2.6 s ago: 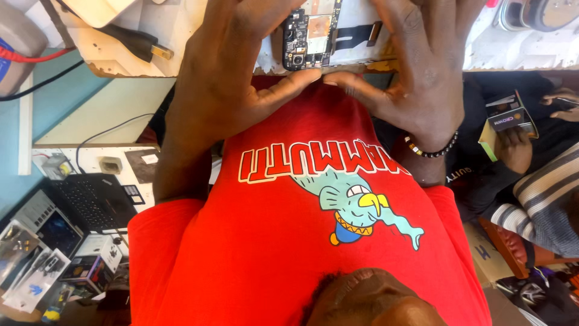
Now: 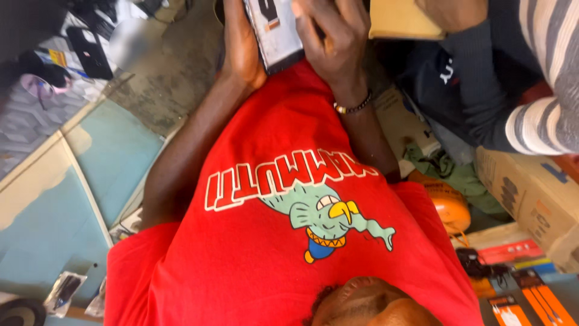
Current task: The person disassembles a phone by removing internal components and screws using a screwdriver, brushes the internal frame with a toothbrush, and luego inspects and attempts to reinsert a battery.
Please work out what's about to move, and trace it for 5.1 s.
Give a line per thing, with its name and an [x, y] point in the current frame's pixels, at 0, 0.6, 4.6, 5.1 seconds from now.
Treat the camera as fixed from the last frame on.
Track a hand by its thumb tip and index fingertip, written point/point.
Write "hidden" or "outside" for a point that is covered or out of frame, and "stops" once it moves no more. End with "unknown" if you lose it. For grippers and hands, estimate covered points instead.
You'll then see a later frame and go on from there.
opened smartphone with exposed circuit board: [273, 20] [269, 19] [283, 36] [259, 31]
left hand: outside outside [265, 13]/[265, 39] [250, 17]/[258, 29]
right hand: [301, 5]/outside [290, 9]/outside unknown

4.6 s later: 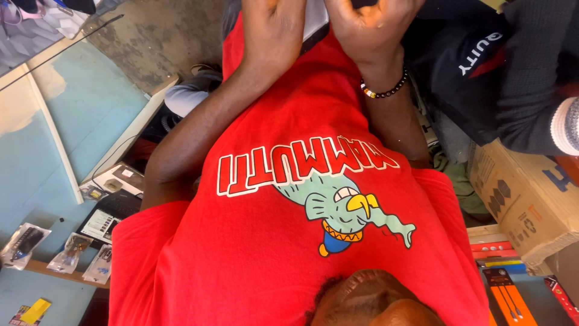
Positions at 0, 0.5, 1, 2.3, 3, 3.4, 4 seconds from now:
opened smartphone with exposed circuit board: [314, 11] [300, 2] outside outside outside outside outside
left hand: outside/[293, 11] outside outside outside outside outside outside

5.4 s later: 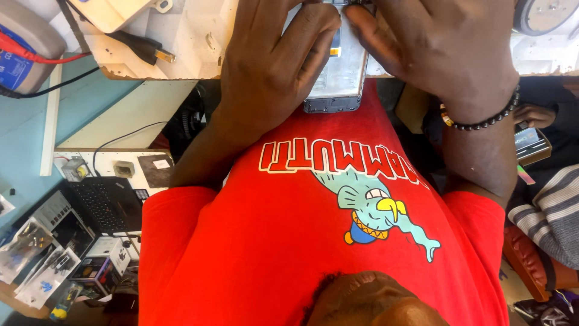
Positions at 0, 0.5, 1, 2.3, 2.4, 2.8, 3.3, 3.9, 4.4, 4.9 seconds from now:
opened smartphone with exposed circuit board: [342, 36] [349, 35] [343, 39] [337, 41] [338, 42] [344, 44] [340, 49] [347, 54] [344, 57] [349, 60]
left hand: [324, 28]/[328, 16] [327, 31]/[333, 17] [322, 59]/outside [323, 67]/outside [324, 68]/outside [322, 62]/outside [307, 37]/[302, 4] [299, 21]/[306, 22] [305, 37]/[320, 12] [346, 57]/[343, 15]
right hand: [385, 18]/[388, 3] [381, 16]/[380, 0] [377, 31]/outside [387, 40]/outside [388, 40]/outside [389, 52]/[396, 12] [374, 56]/[383, 45] [359, 65]/[361, 59] [355, 69]/[360, 64] [356, 76]/[365, 72]

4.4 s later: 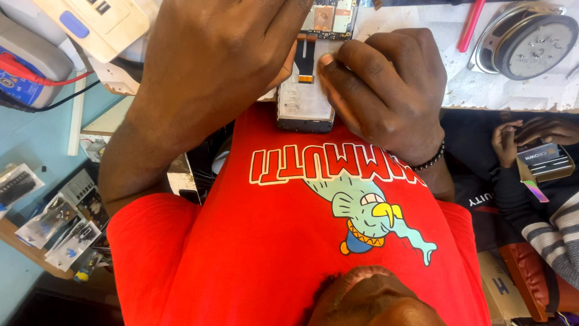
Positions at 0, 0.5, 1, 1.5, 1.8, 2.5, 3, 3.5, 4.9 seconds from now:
opened smartphone with exposed circuit board: [313, 56] [319, 59] [327, 61] [327, 62] [325, 63] [347, 71] [355, 71] [364, 55] [324, 43]
left hand: [268, 34]/[281, 7] [315, 56]/[307, 9] [302, 34]/[303, 18] [302, 46]/[315, 1] [304, 47]/[317, 8] [317, 62]/[347, 9] [326, 65]/[349, 19] [332, 95]/outside [282, 12]/[341, 14]
right hand: [328, 68]/[331, 63] [330, 76]/[338, 73] [363, 55]/[370, 47] [355, 60]/[367, 37] [356, 63]/[375, 31] [366, 55]/outside [386, 33]/[404, 1] [414, 33]/outside [352, 50]/[355, 24]

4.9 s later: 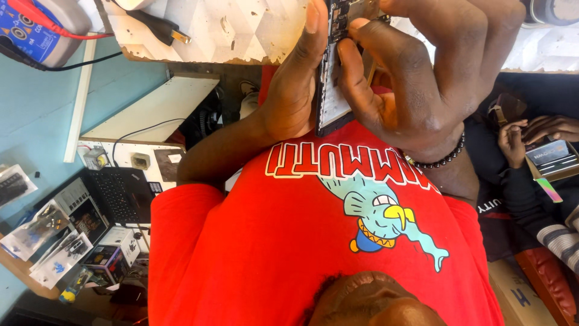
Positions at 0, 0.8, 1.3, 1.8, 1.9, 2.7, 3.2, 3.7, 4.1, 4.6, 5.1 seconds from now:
opened smartphone with exposed circuit board: [342, 53] [344, 48] [348, 52] [348, 55] [347, 55] [353, 54] [369, 62] [366, 69] [362, 65] stops
left hand: [306, 24]/[358, 27] [313, 60]/[302, 12] [323, 67]/[300, 19] [319, 62]/[321, 22] [311, 51]/[329, 20] [313, 41]/[353, 19] [305, 101]/[394, 11] [313, 112]/[394, 17] [303, 101]/[394, 13] [309, 85]/[386, 5] [303, 92]/[383, 10]
right hand: [368, 55]/[371, 32] [400, 57]/[398, 38] [359, 78]/[367, 61] [392, 61]/[421, 10] [393, 64]/[416, 18] [390, 61]/[424, 14] [351, 88]/[388, 62] [352, 94]/[381, 63] [347, 93]/[379, 55] [355, 78]/[385, 41] [351, 83]/[384, 49]

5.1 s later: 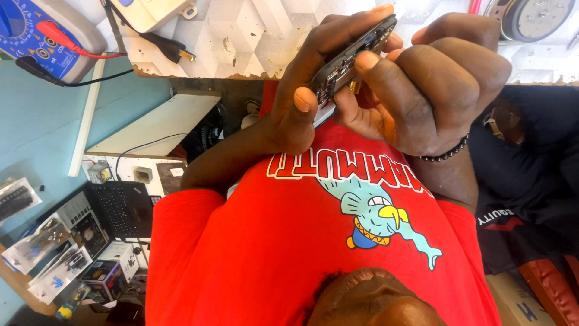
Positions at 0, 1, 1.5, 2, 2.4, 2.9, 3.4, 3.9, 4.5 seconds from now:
opened smartphone with exposed circuit board: [344, 71] [330, 72] [322, 59] [340, 57] [331, 57] [331, 87] [338, 107] [334, 86] [328, 75]
green-handled screwdriver: hidden hidden hidden hidden [552, 10] [529, 121] [551, 103] [476, 107] [452, 91]
left hand: [290, 99]/[363, 23] [259, 57]/[364, 36] [254, 44]/[343, 22] [272, 37]/[370, 17] [271, 38]/[367, 14] [271, 158]/[361, 42] [297, 178]/[373, 69] [276, 140]/[363, 50] [275, 124]/[365, 33]
right hand: [338, 90]/[365, 58] [455, 55]/[463, 47] outside outside/[460, 10] [526, 19]/[533, 18] outside/[567, 113] outside/[554, 92] [464, 143]/[454, 72] [414, 125]/[418, 73]

